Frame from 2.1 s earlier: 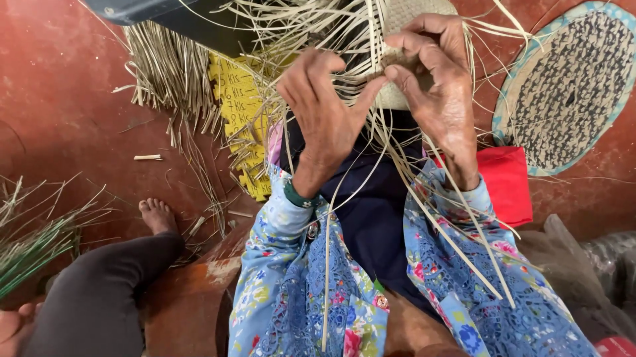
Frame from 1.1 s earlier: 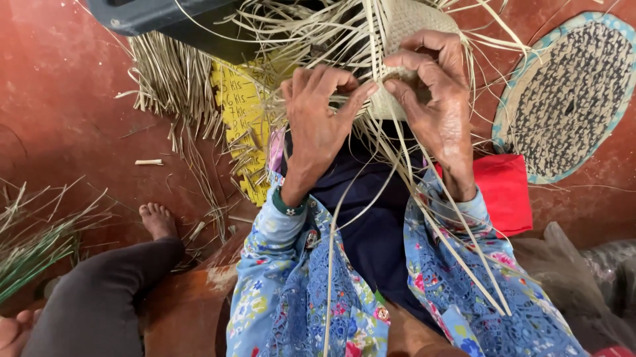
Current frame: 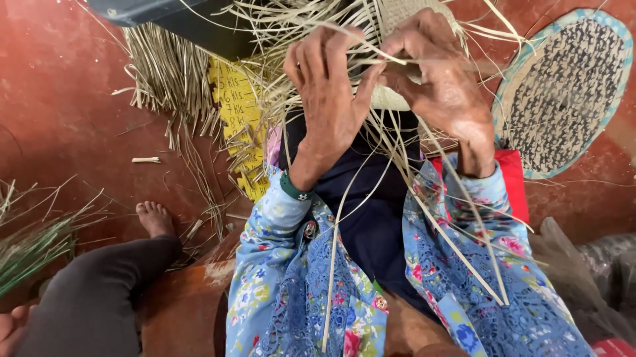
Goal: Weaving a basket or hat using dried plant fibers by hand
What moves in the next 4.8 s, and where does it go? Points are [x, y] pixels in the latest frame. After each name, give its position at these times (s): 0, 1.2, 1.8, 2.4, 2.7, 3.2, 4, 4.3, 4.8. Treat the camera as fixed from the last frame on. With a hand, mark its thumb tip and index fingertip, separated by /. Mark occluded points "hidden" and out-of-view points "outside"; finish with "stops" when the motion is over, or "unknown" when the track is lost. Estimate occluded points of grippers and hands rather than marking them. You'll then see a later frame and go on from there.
partly woven straw basket: [399, 56] [401, 56] [407, 54] [400, 50] [391, 51] [390, 55] [386, 57] [387, 55] [396, 54]
left hand: [385, 60]/[357, 31] [388, 72]/[354, 50] [337, 90]/[341, 61] [326, 108]/[297, 46] [369, 58]/[360, 47] [362, 65]/[356, 61] [364, 68]/[353, 51] [368, 65]/[367, 19] [369, 69]/[371, 29]
right hand: [385, 77]/[383, 58] [385, 76]/[383, 59] [381, 73]/[379, 59] [371, 68]/[374, 55] [365, 76]/[368, 61] [375, 55]/[376, 53] [372, 34]/[383, 31] [379, 40]/[387, 20] [377, 50]/[385, 48]

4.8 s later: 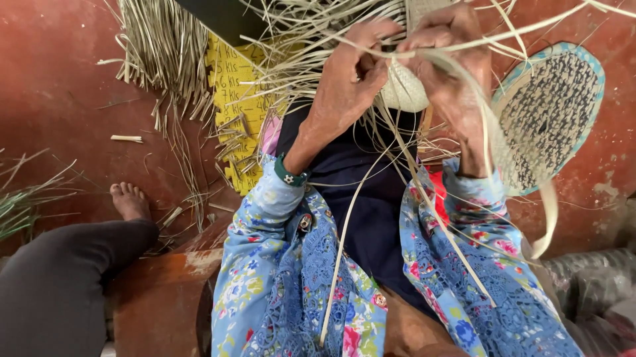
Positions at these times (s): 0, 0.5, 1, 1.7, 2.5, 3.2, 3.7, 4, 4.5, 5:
left hand: [385, 69]/[395, 29] [397, 65]/[399, 37] [398, 64]/[394, 39] [400, 63]/[399, 25] [400, 64]/[394, 17] [398, 69]/[397, 30] [396, 68]/[395, 55] [396, 65]/[397, 50] [396, 62]/[398, 55] [394, 68]/[397, 56]
right hand: [397, 50]/[405, 50] [407, 67]/[410, 67] [403, 73]/[401, 69] [400, 58]/[406, 46] [400, 59]/[408, 51] [408, 65]/[411, 56] [406, 67]/[409, 56] [403, 54]/[402, 46] [404, 56]/[405, 56] [399, 73]/[409, 55]

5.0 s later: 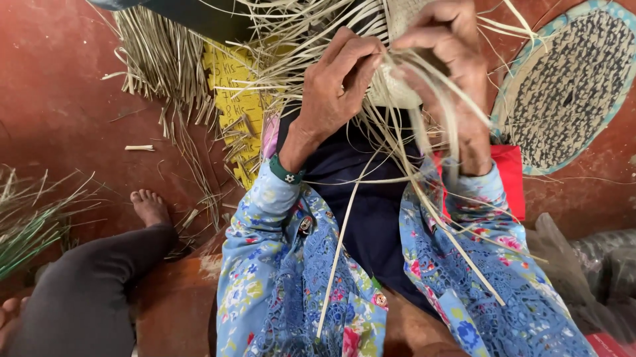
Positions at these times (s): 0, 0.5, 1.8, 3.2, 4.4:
partly woven straw basket: [403, 52] [403, 53] [410, 53] [414, 52] [391, 56]
left hand: [380, 61]/[381, 50] [376, 58]/[371, 47] [389, 62]/[360, 49] [402, 59]/outside [335, 90]/[317, 73]
right hand: [384, 66]/[394, 47] [382, 77]/[411, 52] [402, 75]/[395, 78] [402, 60]/[396, 45] [377, 69]/[367, 59]

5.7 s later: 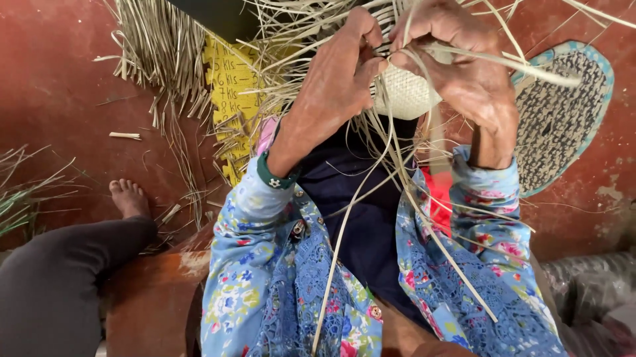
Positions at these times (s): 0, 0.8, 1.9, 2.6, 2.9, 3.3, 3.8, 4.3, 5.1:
partly woven straw basket: [411, 63] [422, 57] [427, 62] [426, 70] [430, 64] [427, 64] stops
left hand: [380, 68]/[375, 44] [396, 68]/[397, 40] [407, 65]/[400, 41] [409, 70]/[396, 32] [404, 69]/[414, 33] [404, 63]/[401, 16] [409, 62]/[414, 36] [404, 60]/[401, 33] [410, 64]/[370, 66]
right hand: [386, 58]/[398, 50] [399, 77]/[396, 76] [409, 80]/[415, 72] [408, 86]/[409, 75] [481, 48]/[476, 40] [432, 46]/[421, 27] [415, 58]/[433, 23] [409, 56]/[415, 48] [398, 74]/[411, 46]

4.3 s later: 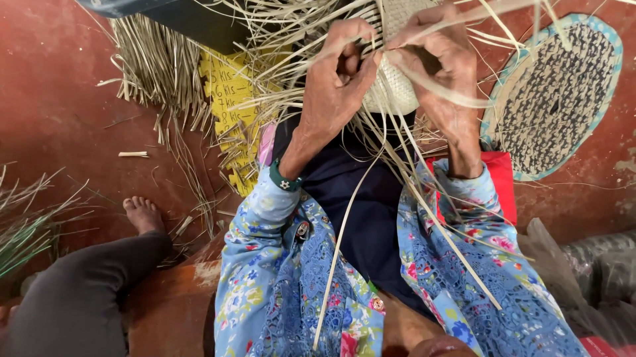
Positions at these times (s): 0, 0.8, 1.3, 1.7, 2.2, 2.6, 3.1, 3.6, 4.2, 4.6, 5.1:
left hand: [381, 58]/[374, 33] [385, 62]/[349, 67] [385, 54]/[354, 63] [387, 54]/[350, 55] [387, 55]/outside [386, 53]/outside [395, 82]/outside [362, 79]/[343, 53] [366, 63]/[358, 63] [376, 70]/[360, 68] [374, 66]/[358, 66]
right hand: [384, 54]/[389, 47] [376, 72]/[384, 45] [388, 65]/[400, 40] [389, 71]/[382, 54] [584, 68]/[598, 38] [399, 65]/[396, 49] [379, 80]/[381, 53] [380, 77]/[375, 58] [380, 74]/[375, 63] [379, 62]/[380, 58] [366, 49]/[365, 39]

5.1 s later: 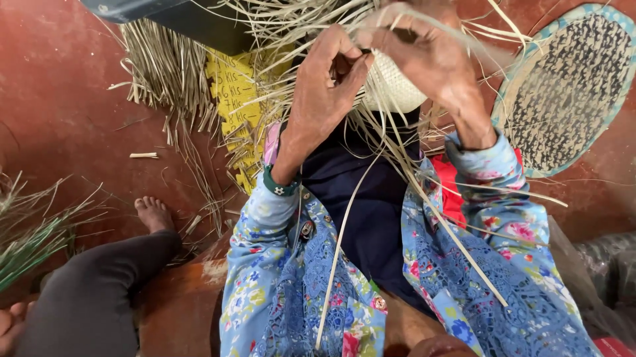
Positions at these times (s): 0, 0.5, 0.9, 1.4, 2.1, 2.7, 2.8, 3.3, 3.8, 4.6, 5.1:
partly woven straw basket: [396, 60] [401, 58] [445, 46] [449, 78] [446, 69] [437, 81] [435, 80] [445, 76] [437, 77] [437, 85] [430, 81]
left hand: [372, 63]/[354, 64] [371, 72]/[358, 66] [402, 69]/[388, 70] [401, 96]/[393, 90] [424, 80]/[408, 72] [403, 78]/[388, 73] [397, 76]/[401, 45] [423, 68]/[418, 58] [405, 74]/[395, 67] [405, 77]/[386, 68] [414, 78]/[383, 70]
right hand: [363, 45]/[361, 36] [376, 61]/[398, 43] [404, 69]/[409, 53] [418, 99]/[421, 85] [419, 93]/[415, 89] [422, 36]/[437, 27] [427, 41]/[440, 29] [420, 59]/[427, 59] [425, 92]/[426, 83] [431, 75]/[430, 63] [434, 110]/[418, 104]

